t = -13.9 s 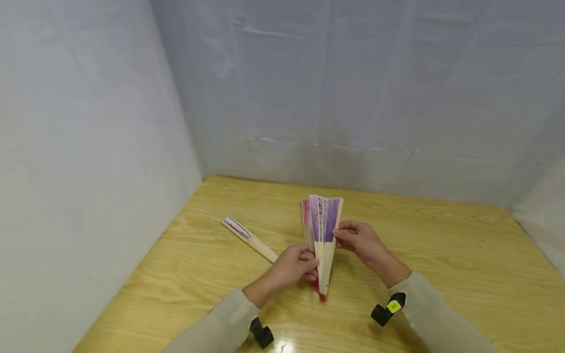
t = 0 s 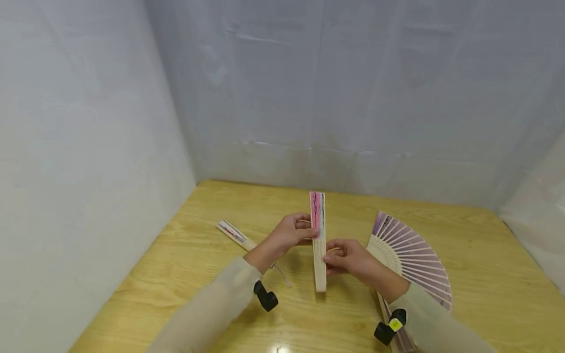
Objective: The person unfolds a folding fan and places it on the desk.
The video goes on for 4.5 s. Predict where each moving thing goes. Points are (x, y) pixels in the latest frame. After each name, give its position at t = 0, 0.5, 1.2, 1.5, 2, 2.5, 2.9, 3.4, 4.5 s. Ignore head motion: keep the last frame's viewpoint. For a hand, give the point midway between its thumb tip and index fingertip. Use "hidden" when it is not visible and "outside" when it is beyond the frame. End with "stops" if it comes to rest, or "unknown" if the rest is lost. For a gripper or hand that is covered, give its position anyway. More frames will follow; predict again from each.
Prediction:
pink floral folding fan: (319, 239) (319, 242) (319, 231) (320, 229) (322, 225) (324, 221) stops
left hand: (310, 226) (308, 232) (305, 228) (306, 228) (309, 229) (307, 228) (302, 226) (304, 230) (298, 230)
right hand: (315, 252) (315, 256) (319, 248) (320, 245) (327, 235) (326, 237) (327, 242) stops

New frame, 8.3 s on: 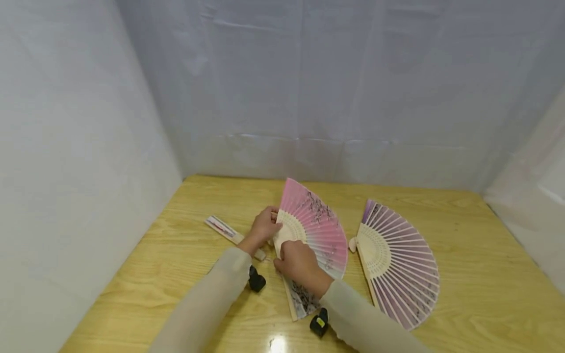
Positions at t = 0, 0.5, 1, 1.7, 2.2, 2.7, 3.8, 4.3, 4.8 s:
white patterned folding fan: (236, 237) (236, 237) (236, 237) (236, 237) (236, 237) (233, 236) (232, 237) (234, 228) (248, 230)
left hand: (274, 216) (276, 219) (276, 213) (246, 206) (214, 211) (208, 220) (214, 222) (218, 207) (239, 199)
right hand: (275, 258) (274, 257) (270, 254) (251, 245) (244, 244) (240, 249) (242, 252) (240, 250) (252, 253)

